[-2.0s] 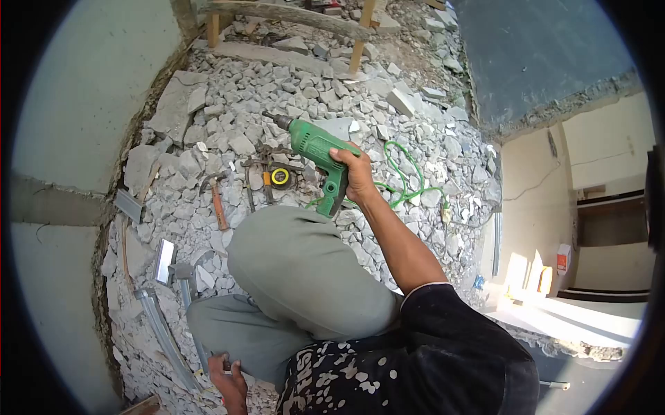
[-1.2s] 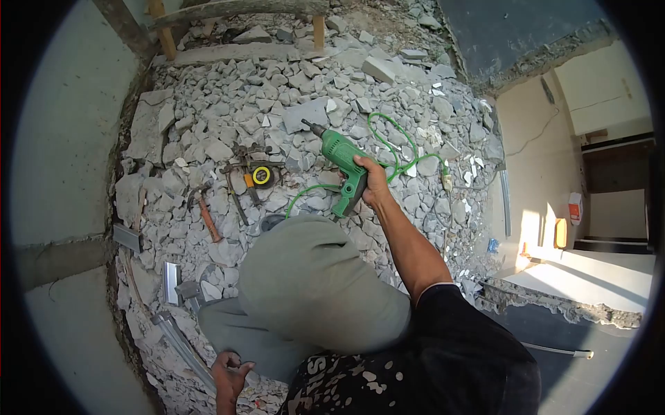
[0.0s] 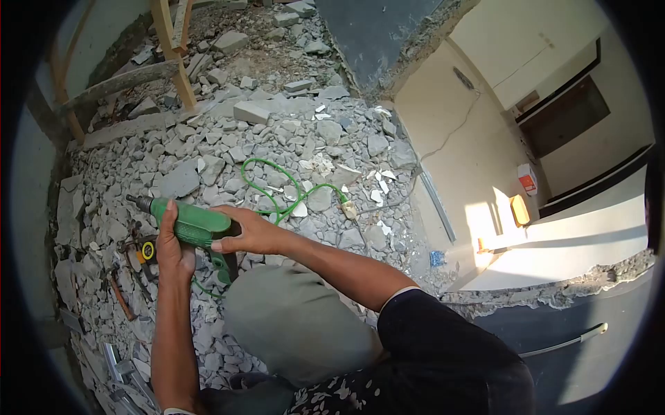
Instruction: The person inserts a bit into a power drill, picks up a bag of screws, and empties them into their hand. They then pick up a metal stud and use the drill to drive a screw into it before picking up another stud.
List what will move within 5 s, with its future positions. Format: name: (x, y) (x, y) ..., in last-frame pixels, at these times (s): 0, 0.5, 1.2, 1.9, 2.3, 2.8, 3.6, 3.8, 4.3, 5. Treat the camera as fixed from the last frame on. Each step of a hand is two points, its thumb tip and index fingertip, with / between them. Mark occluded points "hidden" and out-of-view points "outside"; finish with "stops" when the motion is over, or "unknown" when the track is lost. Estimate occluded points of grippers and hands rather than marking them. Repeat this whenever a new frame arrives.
green corded power drill: (192, 224) (207, 234) (209, 236) (201, 248) (210, 245) (216, 245) (212, 260) (207, 264) (213, 260) (224, 246)
left hand: (170, 204)/(179, 200) (205, 217)/(200, 215) (207, 220)/(200, 218) (196, 232)/(190, 231) (206, 232)/(199, 231) (226, 237)/(209, 230) (210, 244)/(199, 241) (203, 248)/(194, 246) (215, 248)/(202, 243) (240, 244)/(218, 233)
right hand: (217, 249)/(207, 214) (455, 256)/(454, 259) (449, 261)/(454, 258) (446, 260)/(444, 255) (445, 259)/(443, 257) (459, 264)/(461, 264) (455, 269)/(455, 263) (450, 265)/(448, 260) (447, 273)/(449, 277) (391, 204)/(391, 201)

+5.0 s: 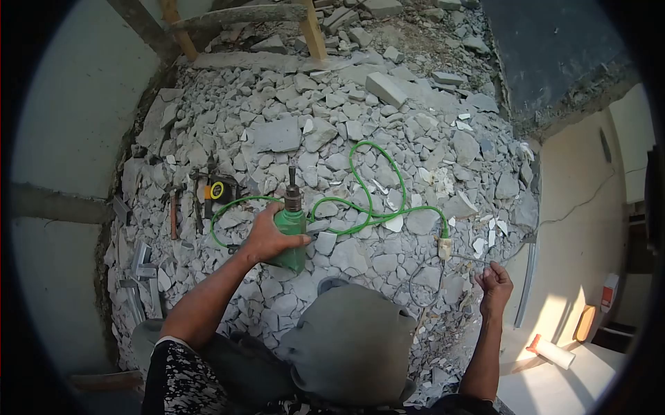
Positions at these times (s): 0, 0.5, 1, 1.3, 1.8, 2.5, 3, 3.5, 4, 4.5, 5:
green corded power drill: (289, 232) (279, 252) (272, 257) (271, 259) (272, 262) (268, 254) (240, 231) (137, 196) (99, 207) (117, 207) (121, 201)
small screw: (485, 267) (298, 184) (295, 198) (294, 201) (286, 192) (275, 184) (178, 130) (75, 155) (44, 181) (56, 181) (60, 178)
left hand: (305, 240)/(290, 213) (296, 268)/(282, 231) (288, 276)/(271, 234) (284, 278)/(273, 237) (288, 276)/(279, 237) (286, 270)/(274, 232) (238, 225)/(245, 196) (103, 171)/(128, 155) (32, 190)/(41, 171) (41, 197)/(44, 181) (43, 195)/(47, 182)
right hand: (487, 270)/(489, 266) (299, 181)/(301, 181) (292, 198)/(299, 199) (290, 197)/(300, 199) (279, 186)/(283, 189) (269, 177)/(273, 179) (245, 219)/(260, 167) (132, 265)/(170, 148) (80, 245)/(117, 186) (103, 245)/(134, 190) (109, 231)/(136, 189)

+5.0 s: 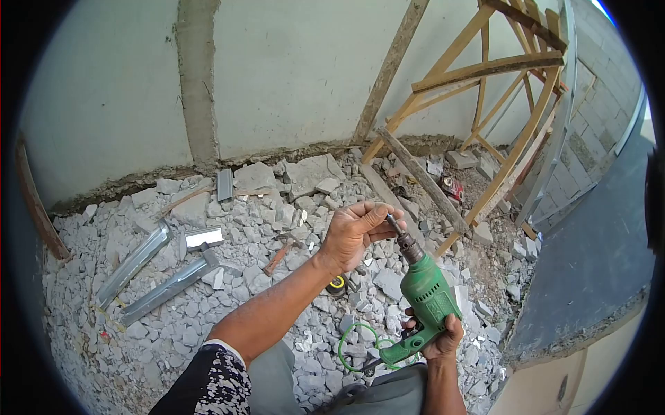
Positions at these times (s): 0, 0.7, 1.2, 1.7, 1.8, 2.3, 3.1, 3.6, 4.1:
green corded power drill: (428, 296) (444, 287) (433, 290) (426, 288) (425, 288) (428, 293) (391, 306) (405, 312) (403, 308)
metal stud with end bracket: (168, 289) (168, 289) (170, 288) (182, 297) (195, 308) (214, 326) (219, 295) (220, 300) (234, 294)
small screw: (389, 217) (415, 198) (398, 208) (387, 215) (385, 218) (386, 229) (335, 261) (347, 266) (351, 263)
left hand: (381, 208)/(392, 210) (227, 253)/(224, 246) (177, 303)/(169, 283) (184, 314)/(182, 307) (198, 324)/(196, 321) (200, 345)/(193, 322) (185, 292)/(200, 274) (157, 301)/(170, 271) (163, 281)/(187, 255)
right hand: (452, 316)/(425, 293) (461, 311)/(439, 290) (451, 311)/(433, 292) (443, 311)/(428, 296) (441, 310)/(427, 296) (441, 315)/(431, 300) (400, 328)/(404, 299) (413, 335)/(418, 306) (409, 331)/(415, 303)

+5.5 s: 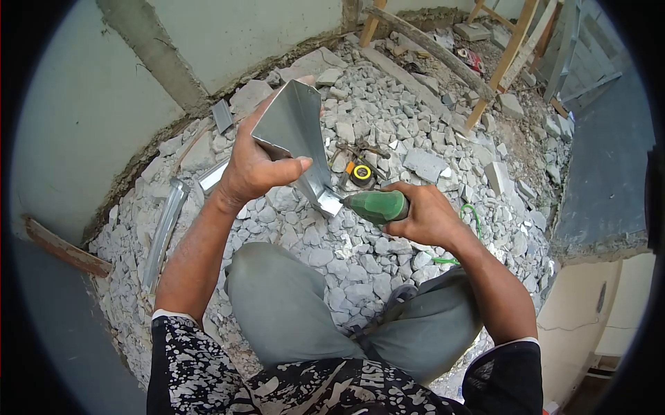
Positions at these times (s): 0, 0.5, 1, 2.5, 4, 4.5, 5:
green corded power drill: (378, 205) (349, 200) (343, 196) (326, 185) stops
metal stud with end bracket: (301, 145) (339, 140) (328, 131) (299, 118) (289, 118) stops
left hand: (307, 163)/(307, 92) (363, 170)/(359, 103) (347, 148)/(348, 94) (323, 119)/(321, 84) (313, 112)/(307, 85) (318, 113)/(312, 82) (318, 114)/(312, 83)
right hand: (392, 228)/(388, 193) (358, 214)/(360, 193) (351, 210)/(353, 189) (333, 197)/(342, 188) stops

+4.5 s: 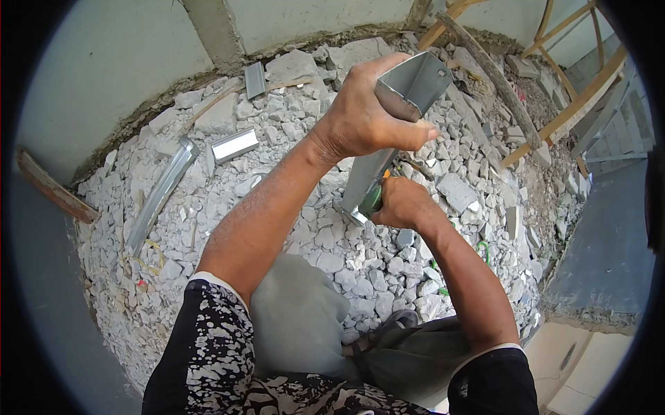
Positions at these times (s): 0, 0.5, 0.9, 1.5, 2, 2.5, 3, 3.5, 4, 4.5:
green corded power drill: (372, 198) (372, 200) (374, 202) (380, 205) (380, 207) (380, 208) (380, 209) (378, 213) (381, 217) (383, 219)
metal stud with end bracket: (390, 127) (393, 129) (399, 133) (408, 142) (410, 142) (411, 144) (410, 143) (413, 149) stops
left hand: (433, 136)/(428, 90) (433, 138)/(427, 91) (440, 142)/(432, 96) (453, 157)/(449, 107) (463, 157)/(456, 107) (460, 165)/(458, 112) (458, 164)/(453, 115) (452, 164)/(447, 115) (455, 172)/(452, 122) (456, 176)/(452, 127)
right hand: (381, 216)/(389, 205) (382, 214)/(391, 204) (382, 216)/(390, 202) (388, 220)/(392, 202) (387, 223)/(392, 205) (388, 223)/(392, 204) (389, 224)/(394, 203) (386, 228)/(389, 204) (388, 241)/(385, 208) (389, 243)/(388, 208)

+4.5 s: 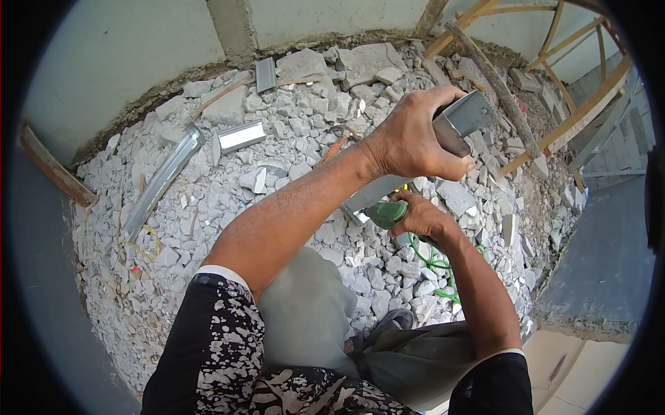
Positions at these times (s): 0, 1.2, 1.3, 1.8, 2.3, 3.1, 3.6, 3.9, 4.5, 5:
green corded power drill: (388, 214) (388, 209) (388, 209) (394, 213) (458, 248) (473, 217) (486, 206) (477, 219) (473, 197) (485, 200)
metal stud with end bracket: (419, 154) (421, 155) (421, 154) (407, 147) (292, 132) (269, 170) (270, 163) stops
metal stud with end bracket: (163, 179) (163, 179) (163, 179) (163, 179) (163, 179) (163, 179) (163, 179) (164, 184) (165, 183) (145, 169)
left hand: (465, 165)/(462, 122) (464, 166)/(461, 123) (464, 165)/(462, 122) (456, 170)/(455, 116) (229, 77)/(235, 68) (195, 226)/(199, 225) (148, 205)/(154, 210) (149, 206)/(155, 211) (149, 202)/(155, 206) (127, 181)/(127, 177)
right hand: (392, 237)/(392, 204) (390, 222)/(393, 204) (391, 223)/(393, 205) (402, 228)/(400, 206) (468, 273)/(469, 238) (491, 236)/(499, 203) (506, 216)/(499, 204) (501, 242)/(484, 227) (487, 235)/(474, 200) (512, 237)/(490, 194)

